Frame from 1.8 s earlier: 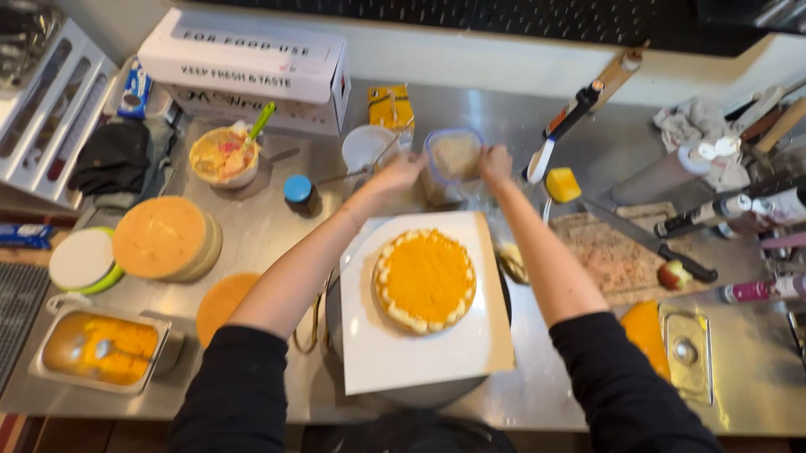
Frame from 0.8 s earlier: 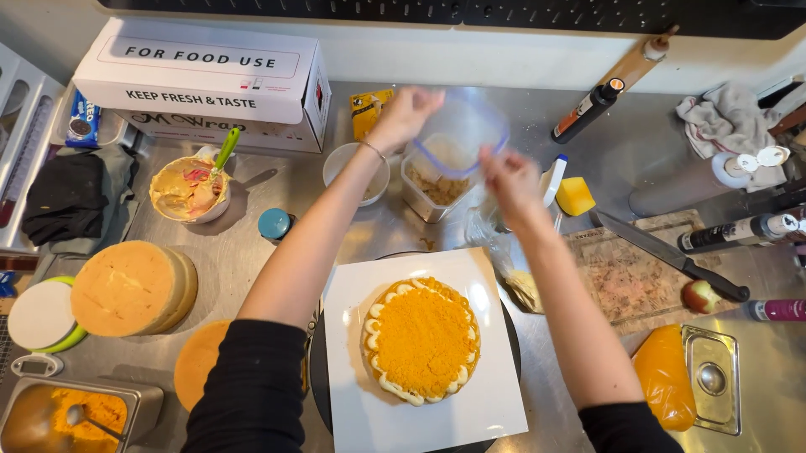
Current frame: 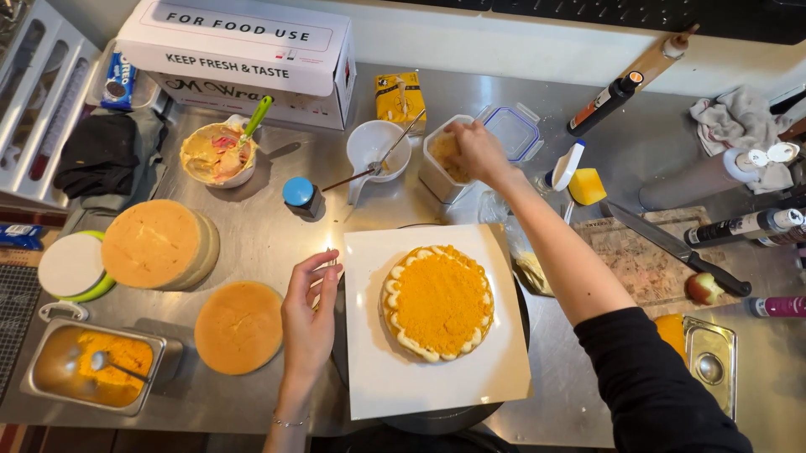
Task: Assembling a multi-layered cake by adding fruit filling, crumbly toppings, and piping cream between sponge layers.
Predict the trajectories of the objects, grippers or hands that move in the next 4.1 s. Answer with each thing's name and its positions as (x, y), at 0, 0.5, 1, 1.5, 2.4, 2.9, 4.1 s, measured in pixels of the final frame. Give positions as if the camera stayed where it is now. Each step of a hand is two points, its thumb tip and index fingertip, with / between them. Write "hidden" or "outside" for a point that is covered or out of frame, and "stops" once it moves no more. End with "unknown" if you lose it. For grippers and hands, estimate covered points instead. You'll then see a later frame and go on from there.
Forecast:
left hand: (331, 274)/(334, 258) (339, 276)/(336, 253) (373, 286)/(381, 269) (420, 298)/(416, 292) (429, 317)/(435, 304) (428, 315)/(436, 299) (427, 338)/(430, 313)
right hand: (454, 156)/(448, 131) (488, 137)/(493, 121) (472, 262)/(473, 233) (442, 278)/(451, 257) (443, 270)/(449, 269) (455, 285)/(449, 277) (433, 346)/(429, 322)

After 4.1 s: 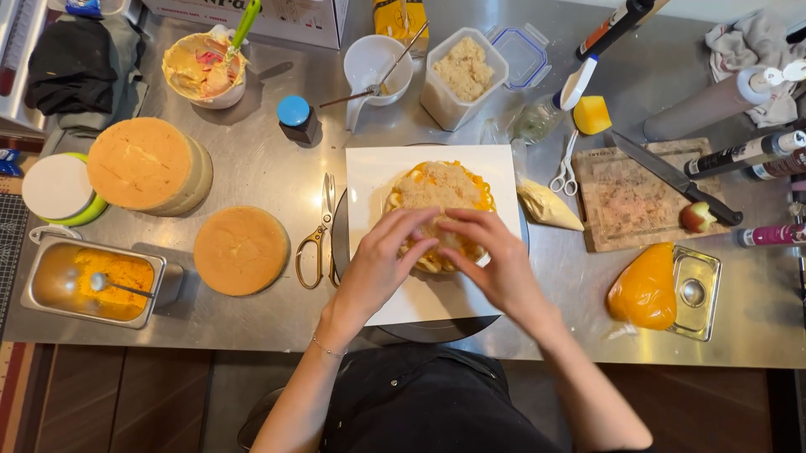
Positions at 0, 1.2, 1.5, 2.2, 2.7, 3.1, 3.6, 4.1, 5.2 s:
left hand: (436, 243)/(440, 217) (467, 283)/(451, 201) (471, 297)/(451, 205) (449, 258)/(453, 244) (450, 238)/(447, 199) (481, 293)/(458, 206) (440, 247)/(429, 180) (469, 78)/(484, 58) (474, 265)/(464, 206)
right hand: (441, 253)/(437, 228) (508, 185)/(489, 175) (488, 71)/(485, 77) (474, 241)/(465, 229) (462, 252)/(459, 244) (487, 79)/(486, 75) (490, 71)/(488, 55) (487, 60)/(492, 45) (496, 225)/(495, 214)

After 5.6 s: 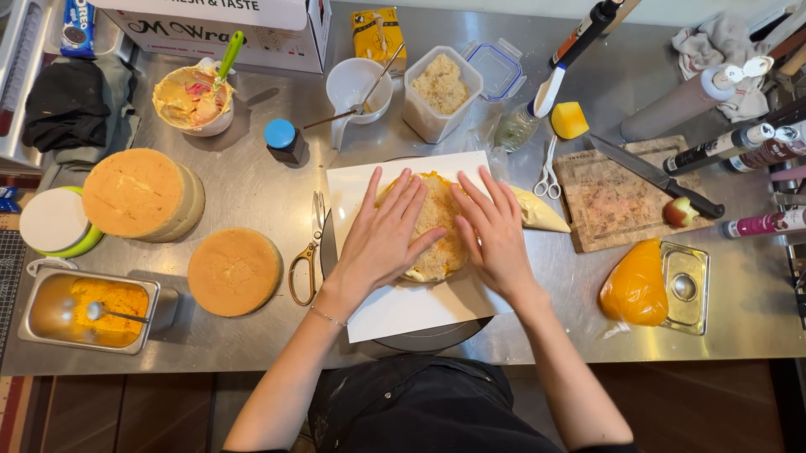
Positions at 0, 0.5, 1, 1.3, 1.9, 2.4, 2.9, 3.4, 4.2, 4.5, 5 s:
left hand: (452, 234)/(427, 190) (446, 236)/(438, 190) (328, 316)/(315, 244) (320, 361)/(311, 311) (279, 332)/(261, 319) (351, 281)/(343, 257) (464, 291)/(438, 210) (375, 198)/(380, 177) (432, 81)/(435, 73) (445, 77)/(440, 80) (453, 68)/(448, 68)
right hand: (457, 217)/(450, 185) (454, 184)/(451, 182) (445, 239)/(452, 192) (462, 237)/(447, 202) (437, 169)/(432, 165) (455, 214)/(450, 207) (479, 100)/(475, 99) (470, 86)/(469, 84) (484, 174)/(488, 172) (488, 195)/(482, 189) (487, 193)/(485, 192)

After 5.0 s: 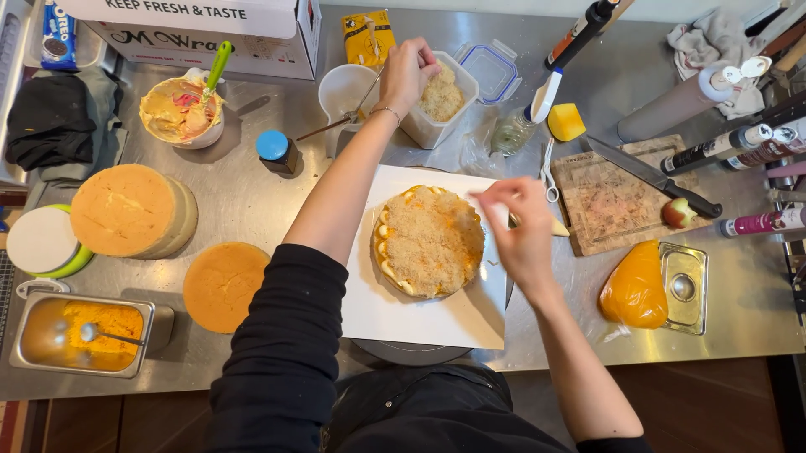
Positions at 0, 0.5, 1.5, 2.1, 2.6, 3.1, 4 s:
piping bag of pale yellow cream: (555, 225) (555, 225) (555, 225) (555, 225) (555, 225) (546, 214) (481, 266)
left hand: (441, 67)/(436, 67) (439, 55)/(435, 56) (375, 203)/(373, 197) (439, 197)/(438, 186) (440, 287)/(432, 214) (372, 271)/(363, 177) (500, 36)/(517, 77)
right hand: (477, 200)/(475, 199) (434, 69)/(437, 68) (407, 233)/(396, 226) (489, 228)/(479, 203) (429, 263)/(432, 218) (505, 187)/(507, 180) (510, 221)/(472, 113)

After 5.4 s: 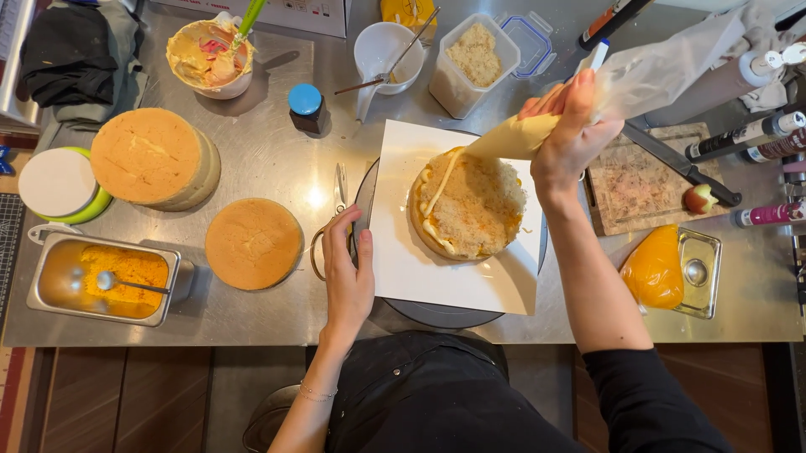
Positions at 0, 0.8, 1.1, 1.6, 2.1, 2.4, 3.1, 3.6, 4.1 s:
piping bag of pale yellow cream: (535, 133) (544, 156) (551, 148) (542, 222) (576, 175) (555, 244) (585, 211) (602, 186) (592, 236)
right hand: (589, 74)/(552, 118) (605, 96)/(566, 136) (612, 92)/(585, 113) (595, 155)/(570, 207) (653, 116)/(612, 153) (612, 182)/(589, 234) (658, 151)/(616, 193) (676, 128)/(631, 164) (654, 175)/(621, 219)

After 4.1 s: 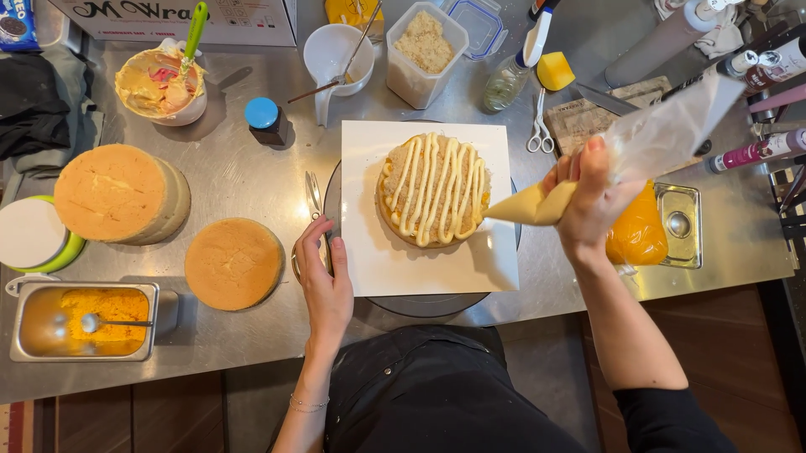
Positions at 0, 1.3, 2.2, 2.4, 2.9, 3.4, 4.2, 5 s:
single round sponge layer: (233, 264) (233, 264) (246, 242) (246, 243) (219, 228) (125, 372) outside outside
glass spray bottle with white and blue trigger: (513, 76) (513, 76) (513, 76) (513, 76) (607, 41) (390, 424) (257, 405) (247, 427)
left hand: (337, 241)/(331, 224) (371, 293)/(359, 280) (234, 240)/(219, 236) (220, 256)/(214, 233) (155, 276)/(162, 223) (92, 446)/(66, 381) outside outside
right hand: (599, 133)/(577, 182) (524, 163)/(524, 172) (560, 115)/(577, 101) (509, 70)/(556, 38) outside (344, 428)/(347, 426) (198, 351)/(178, 362) (217, 337)/(209, 357)

